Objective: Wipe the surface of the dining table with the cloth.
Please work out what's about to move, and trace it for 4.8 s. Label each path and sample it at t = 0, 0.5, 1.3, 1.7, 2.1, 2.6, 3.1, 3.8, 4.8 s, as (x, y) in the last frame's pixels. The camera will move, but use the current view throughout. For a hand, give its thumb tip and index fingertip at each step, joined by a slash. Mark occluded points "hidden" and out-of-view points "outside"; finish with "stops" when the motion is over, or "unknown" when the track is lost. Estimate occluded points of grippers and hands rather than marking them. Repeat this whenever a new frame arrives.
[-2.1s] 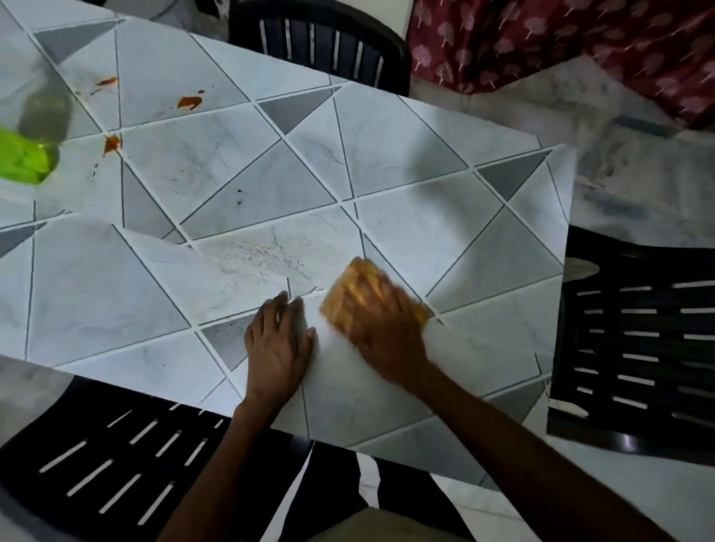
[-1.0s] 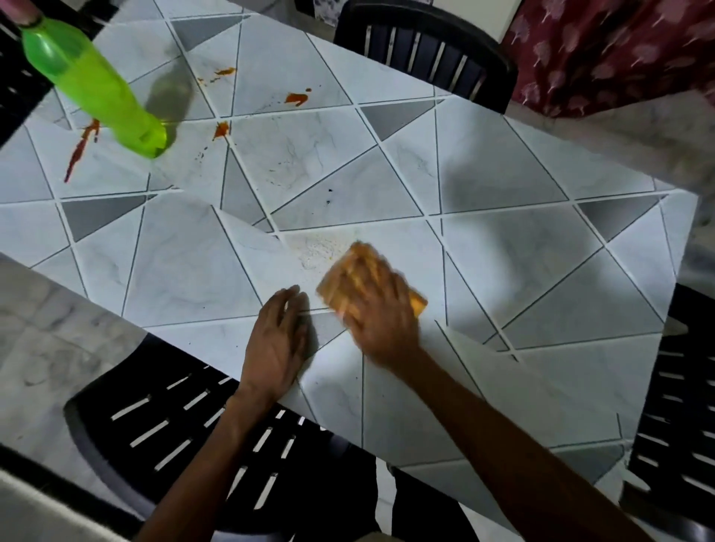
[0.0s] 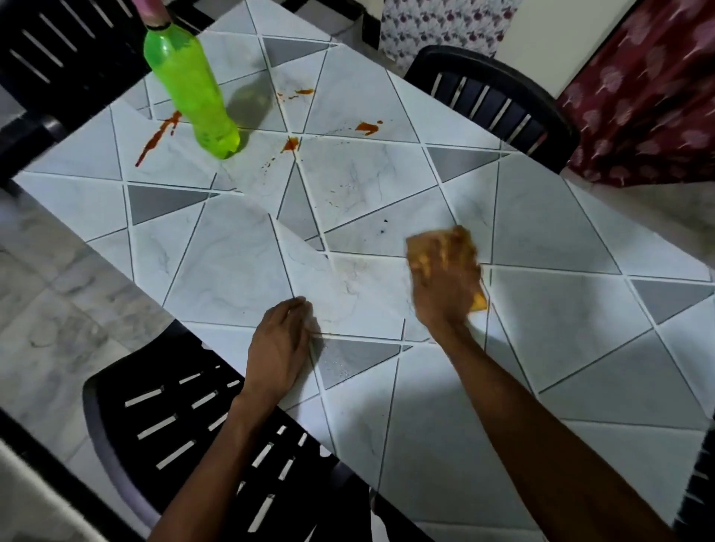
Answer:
folded orange cloth: (445, 268) (451, 259) (340, 308) (504, 437) (413, 358) outside (668, 480) (617, 535) outside
left hand: (308, 322)/(309, 308) (288, 312)/(288, 293) (274, 359)/(271, 323) (345, 400)/(337, 359) (347, 426)/(340, 385) (512, 478)/(505, 439) (530, 506)/(534, 461) (506, 518)/(510, 478) (417, 540)/(426, 489)
right hand: (418, 266)/(435, 244) (425, 263)/(440, 239) (327, 331)/(321, 296) (479, 462)/(475, 424) (397, 383)/(392, 349) outside/(632, 540) (648, 481)/(660, 453) (590, 533)/(611, 501) outside

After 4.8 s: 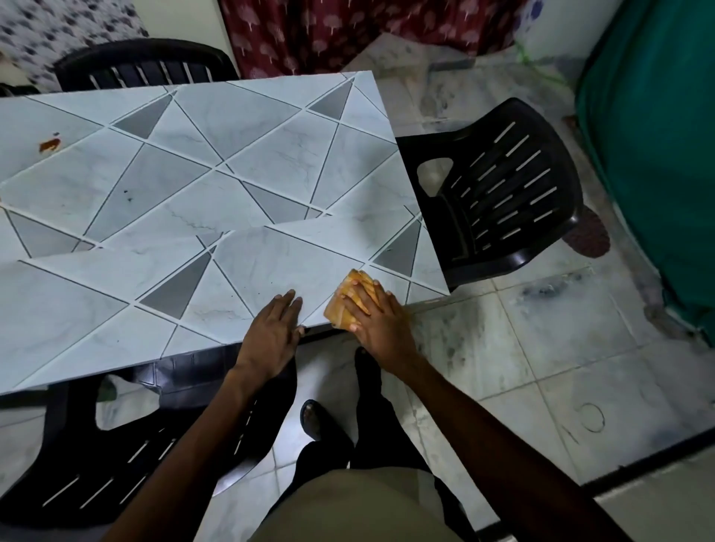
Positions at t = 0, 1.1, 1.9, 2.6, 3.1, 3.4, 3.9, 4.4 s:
folded orange cloth: (360, 302) (355, 233) (255, 284) (204, 308) (209, 279) (218, 307) (151, 324) (103, 345)
left hand: (300, 327)/(294, 306) (250, 317)/(232, 301) (200, 324)/(190, 310) (142, 348)/(142, 330) (116, 355)/(114, 335) (82, 359)/(68, 339) (56, 360)/(58, 342) (21, 380)/(27, 354)
right hand: (358, 331)/(347, 303) (335, 238)/(343, 217) (242, 307)/(234, 281) (186, 329)/(184, 300) (184, 287)/(199, 262) (204, 325)/(199, 299) (145, 352)/(130, 330) (97, 375)/(80, 353)

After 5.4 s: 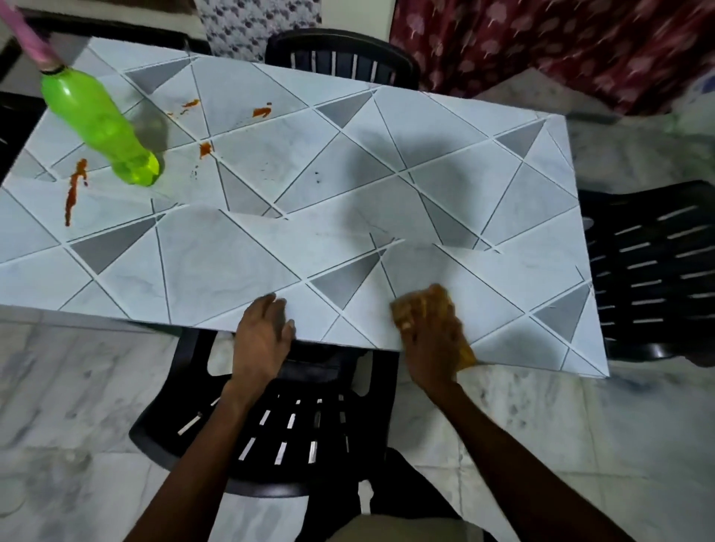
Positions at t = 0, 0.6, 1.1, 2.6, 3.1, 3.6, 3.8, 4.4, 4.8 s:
folded orange cloth: (430, 324) (513, 331) (400, 336) (188, 312) (138, 285) (221, 293) (258, 290) (323, 290) (326, 287)
left hand: (287, 323)/(280, 308) (353, 338)/(344, 322) (291, 351)/(286, 331) (141, 264)/(163, 254) (144, 230)/(148, 238) (217, 236)/(224, 223) (244, 239)/(261, 215) (299, 241)/(306, 230) (271, 249)/(279, 246)
right hand: (406, 329)/(418, 306) (498, 326)/(505, 312) (389, 352)/(381, 326) (203, 291)/(201, 283) (160, 234)/(145, 243) (226, 301)/(244, 297) (270, 303)/(280, 295) (323, 316)/(344, 324) (333, 307)/(341, 311)

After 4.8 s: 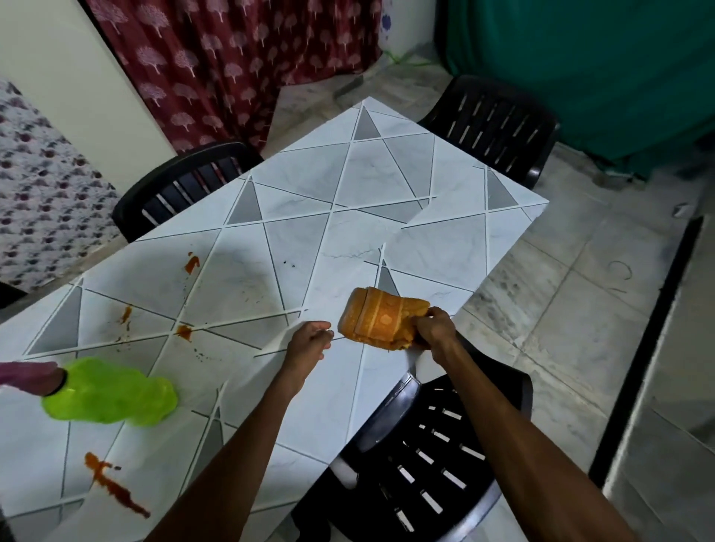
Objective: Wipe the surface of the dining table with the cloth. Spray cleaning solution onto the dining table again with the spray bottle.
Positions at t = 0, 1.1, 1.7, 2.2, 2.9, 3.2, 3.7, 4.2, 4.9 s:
folded orange cloth: (383, 318) (408, 294) stops
green spray bottle with pink nozzle: (98, 392) (98, 392) (78, 402) (41, 402) (221, 343) (185, 361) (106, 455) (183, 463) (337, 425)
left hand: (331, 333)/(330, 327) (228, 425)/(223, 412) (79, 453)/(68, 437) (77, 422)/(62, 392) (111, 382)/(88, 361) (84, 394)/(64, 374) (19, 459)/(10, 450) (60, 465)/(40, 455) (222, 424)/(201, 401)
right hand: (408, 321)/(411, 320) (254, 370)/(265, 356) (34, 399)/(34, 369) outside (193, 262)/(187, 261) (139, 276)/(136, 291) (4, 388)/outside (98, 390)/(96, 410) (308, 335)/(300, 327)

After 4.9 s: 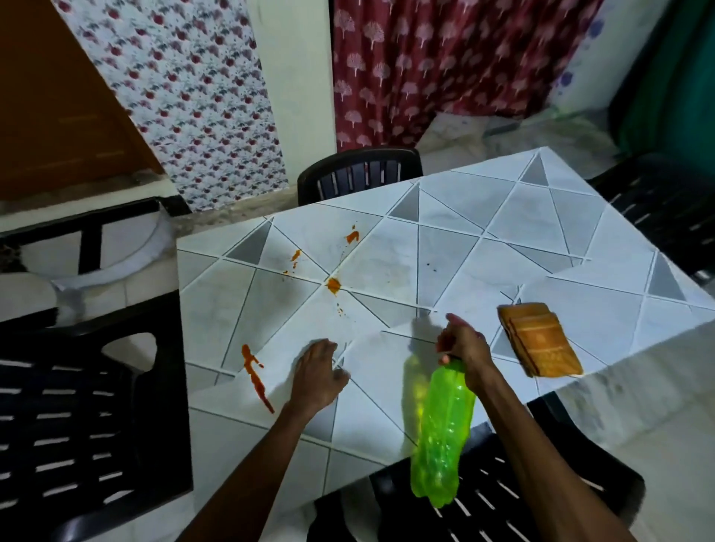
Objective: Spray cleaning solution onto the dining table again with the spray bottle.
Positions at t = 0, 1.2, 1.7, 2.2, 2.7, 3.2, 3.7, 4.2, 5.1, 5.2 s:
green spray bottle with pink nozzle: (445, 419) outside outside outside (522, 533) outside (471, 500) (515, 518) (432, 390) (422, 369)
left hand: (348, 371)/(334, 344) (242, 498)/(198, 457) (235, 506)/(200, 465) (300, 503)/(268, 429) (369, 473)/(342, 400) (401, 443)/(372, 376) (357, 420)/(321, 364) (382, 400)/(368, 346) (356, 349)/(341, 302) (352, 347)/(336, 300)
right hand: (451, 331)/(443, 322) (289, 498)/(265, 494) (309, 520)/(283, 503) (389, 460)/(382, 455) (476, 412)/(469, 416) (489, 437)/(477, 439) (425, 417)/(408, 407) (496, 398)/(487, 401) (413, 300)/(405, 305) (404, 286)/(398, 281)

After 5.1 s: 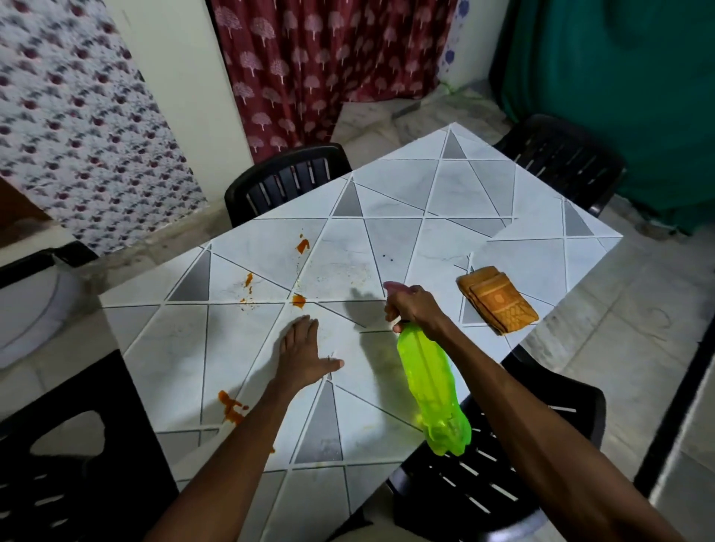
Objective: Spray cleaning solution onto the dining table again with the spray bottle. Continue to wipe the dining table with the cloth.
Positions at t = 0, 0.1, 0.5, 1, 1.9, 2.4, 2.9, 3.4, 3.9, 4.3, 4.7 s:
folded orange cloth: (496, 300) (496, 300) (496, 300) (496, 300) (496, 300) (496, 300) (496, 300) (496, 300) (497, 302) (468, 312) (378, 341)
green spray bottle with pink nozzle: (428, 378) (414, 361) (374, 370) (379, 417) (583, 285) (599, 223) (579, 206) (571, 210) stops
left hand: (344, 361)/(314, 318) (339, 360)/(308, 317) (307, 363)/(271, 328) (293, 378)/(257, 344) (485, 330)/(464, 307) (485, 323)/(458, 299) (486, 318)/(455, 295) (482, 321)/(456, 298) (472, 345)/(450, 324) (421, 341)/(420, 336) (340, 328)/(353, 339)
right hand: (391, 298)/(383, 304) (380, 287)/(370, 283) (327, 308)/(318, 298) (315, 356)/(311, 351) (604, 230)/(604, 198) (624, 165)/(628, 155) (607, 151)/(598, 154) (583, 204)/(606, 194) (510, 296)/(510, 293) (478, 306)/(471, 294) (386, 332)/(380, 321)

